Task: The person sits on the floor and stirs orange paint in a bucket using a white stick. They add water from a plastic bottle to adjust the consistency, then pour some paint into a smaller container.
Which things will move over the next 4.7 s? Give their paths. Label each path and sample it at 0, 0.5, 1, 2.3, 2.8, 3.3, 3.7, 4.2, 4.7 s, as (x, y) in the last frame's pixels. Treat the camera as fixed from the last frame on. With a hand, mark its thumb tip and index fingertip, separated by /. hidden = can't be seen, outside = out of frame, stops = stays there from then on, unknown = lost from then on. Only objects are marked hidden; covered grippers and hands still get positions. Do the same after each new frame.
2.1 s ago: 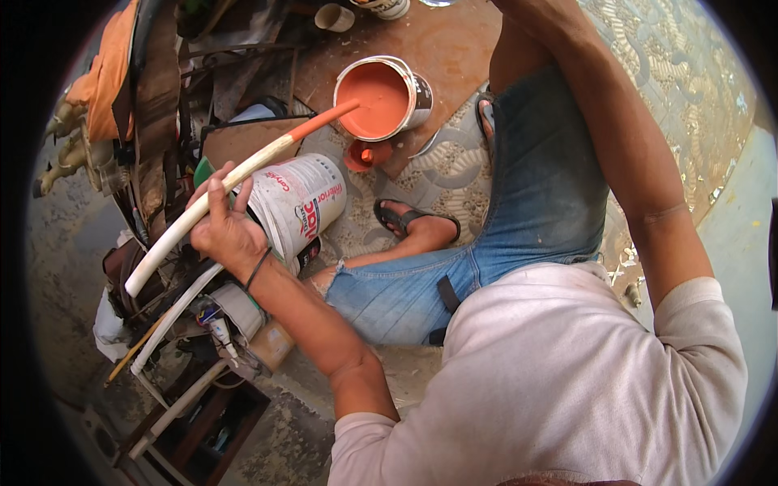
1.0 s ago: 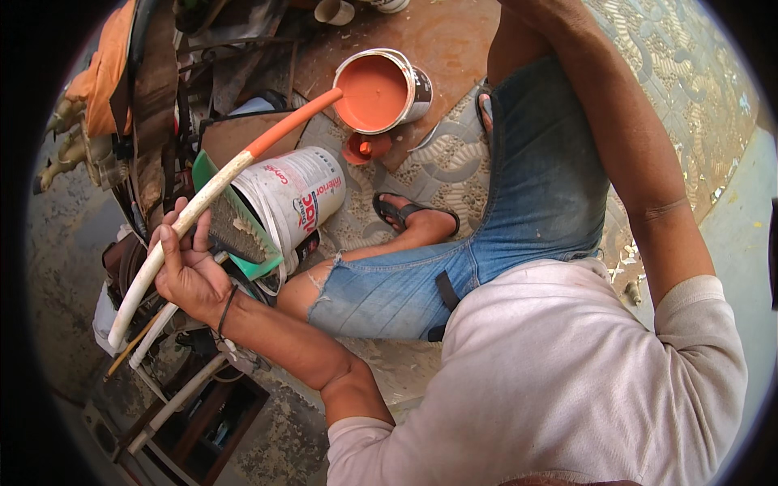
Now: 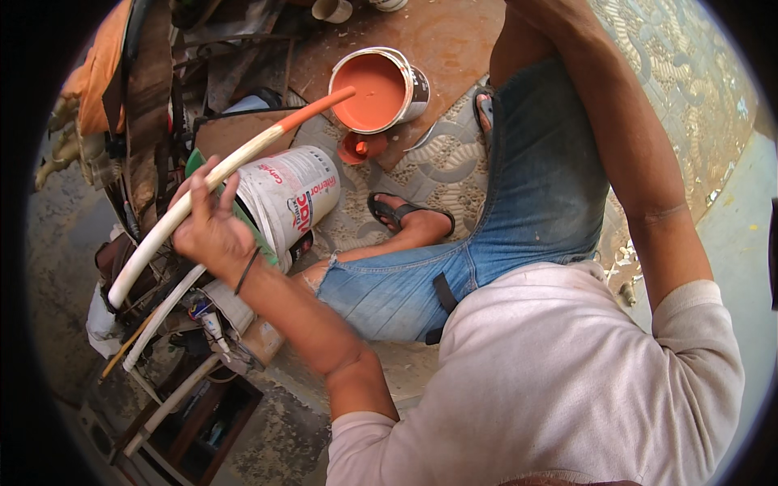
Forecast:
white plastic stirring pipe: (219, 176) (277, 135) (297, 100) (287, 113) (298, 107) (298, 106) (286, 115) (282, 126) (294, 152)
left hand: (195, 178)/(196, 174) (293, 116)/(290, 116) (330, 79)/(328, 83) (316, 97)/(314, 99) (327, 92)/(323, 93) (329, 92)/(326, 93) (311, 96)/(310, 98) (306, 105)/(305, 107) (299, 132)/(301, 136)

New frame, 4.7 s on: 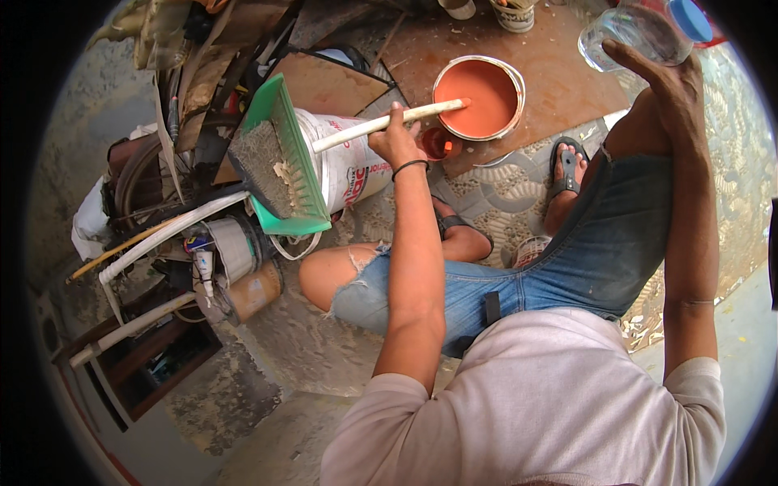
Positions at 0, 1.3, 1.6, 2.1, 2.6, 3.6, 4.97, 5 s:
white plastic stirring pipe: (389, 120) (387, 105) (390, 108) (378, 181) stops
clear plastic water bottle: (639, 34) (631, 36) (634, 33) (618, 42) (566, 113) (533, 74) (551, 79) (551, 79)
blue bottle cap: (690, 19) (683, 20) (685, 21) (658, 11) (555, 126) (309, 140) (327, 154) (328, 153)
left hand: (395, 104)/(393, 108) (397, 93)/(379, 93) (400, 98)/(386, 100) (391, 81)/(378, 79) (566, 138)/(644, 49) (309, 99)/(311, 135) (312, 117)/(325, 125) (313, 115)/(326, 123)
right hand: (615, 44)/(625, 17) (601, 47)/(627, 4) (604, 46)/(624, 15) (589, 61)/(600, 17) (540, 162)/(526, 81) (524, 110)/(532, 61) (570, 100)/(567, 71) (570, 100)/(567, 71)

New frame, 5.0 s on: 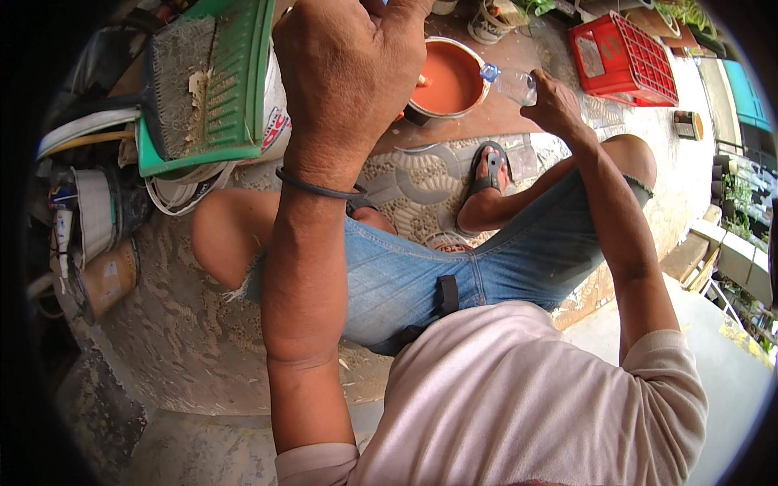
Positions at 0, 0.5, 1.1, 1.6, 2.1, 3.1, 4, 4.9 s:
clear plastic water bottle: (517, 85) (515, 85) (514, 87) (515, 87) (515, 88) (514, 87) (528, 74) (543, 73)
blue bottle cap: (376, 18) hidden hidden hidden hidden (385, 17) (482, 47) (452, 49)
left hand: outside outside outside outside outside outside (475, 36)/(473, 42) (492, 43)/(447, 54)
right hand: (528, 106)/(534, 83) (529, 106)/(532, 80) (530, 105)/(534, 82) (532, 105)/(535, 81) (532, 104)/(536, 80) (536, 103)/(534, 80) (487, 113)/(485, 64) (492, 99)/(512, 70)

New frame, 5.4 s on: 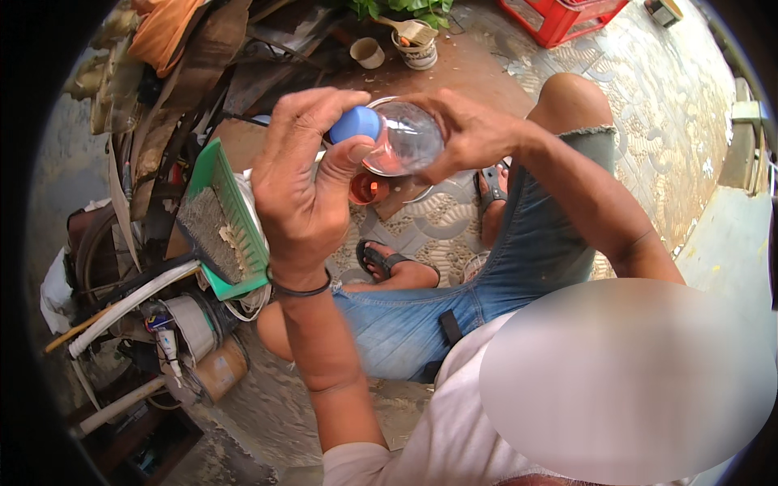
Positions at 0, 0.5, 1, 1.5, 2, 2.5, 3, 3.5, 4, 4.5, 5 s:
white plastic stirring pipe: (306, 158) (306, 158) (318, 163) (321, 145) (408, 96) (389, 115) (404, 94) (401, 83) (401, 78) (399, 74) (401, 82)
clear plastic water bottle: (399, 136) outside (512, 59) (504, 67) stops
blue bottle cap: (355, 126) (474, 66) (518, 51) stops
left hand: (381, 131)/(356, 95) outside (325, 165)/(319, 172) (336, 137)/(327, 136) (410, 131)/(400, 119) (248, 184)/(244, 187) (233, 202)/(228, 202) (238, 199)/(233, 200) (244, 194)/(239, 197) (246, 193)/(239, 195) (251, 195)/(242, 196)
right hand: (419, 182)/(397, 139) (488, 26)/outside (495, 73)/(513, 57) (567, 60)/(575, 52) (390, 125)/(410, 112) (380, 137)/(379, 130) (389, 116)/(390, 111) (386, 107)/(387, 103) (388, 103)/(391, 99) (389, 104)/(394, 99) (394, 105)/(398, 101)

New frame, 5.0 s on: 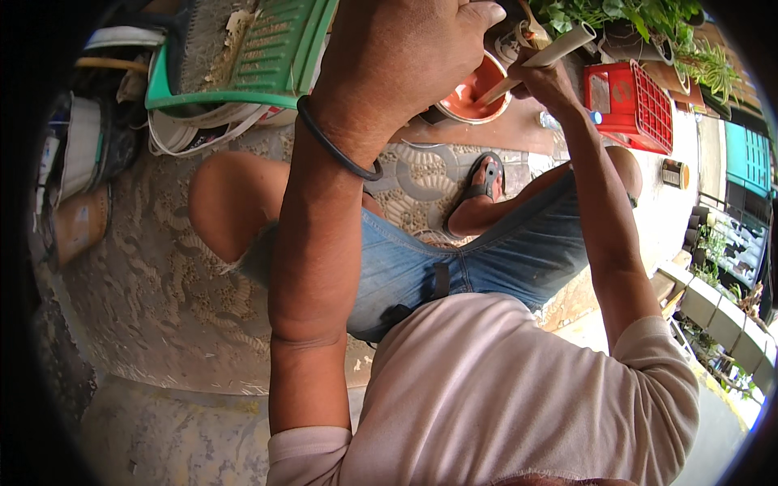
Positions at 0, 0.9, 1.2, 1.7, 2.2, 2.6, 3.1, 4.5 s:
left hand: (491, 2)/outside (500, 12)/outside (497, 10)/outside (514, 16)/outside (530, 33)/(507, 14) (526, 34)/(507, 16) (535, 41)/(519, 24) (520, 52)/(503, 35)

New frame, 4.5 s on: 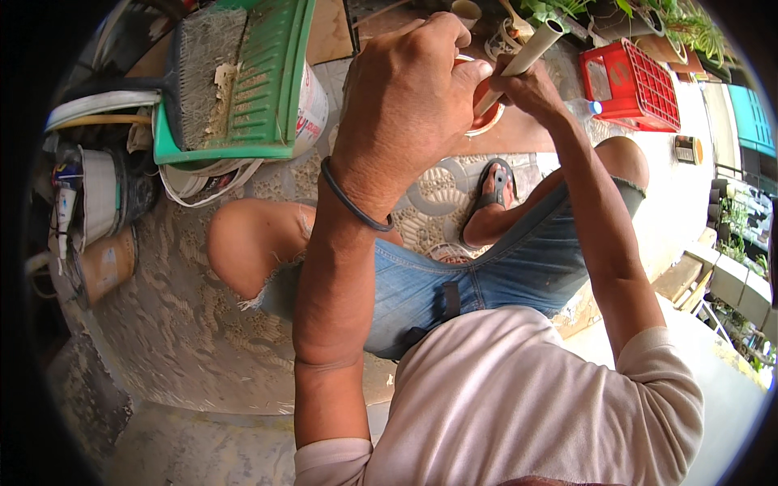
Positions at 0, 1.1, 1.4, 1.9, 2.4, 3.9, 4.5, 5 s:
white plastic stirring pipe: (515, 67) (521, 60) (517, 60) (520, 57) (516, 65) (481, 59) (488, 55) (497, 55)
left hand: (481, 66)/(460, 52) (497, 51)/(478, 38) (490, 55)/(473, 42) (492, 61)/(474, 46) (482, 61)/(468, 33) (425, 149)/(399, 115) (439, 177)/(434, 168) (445, 181)/(442, 168)
right hand: (490, 77)/(491, 76) (492, 67)/(494, 59) (479, 70)/(479, 65) (485, 63)/(488, 56) (490, 72)/(493, 71) (469, 66)/(466, 64) (478, 52)/(482, 42) (486, 63)/(486, 55)

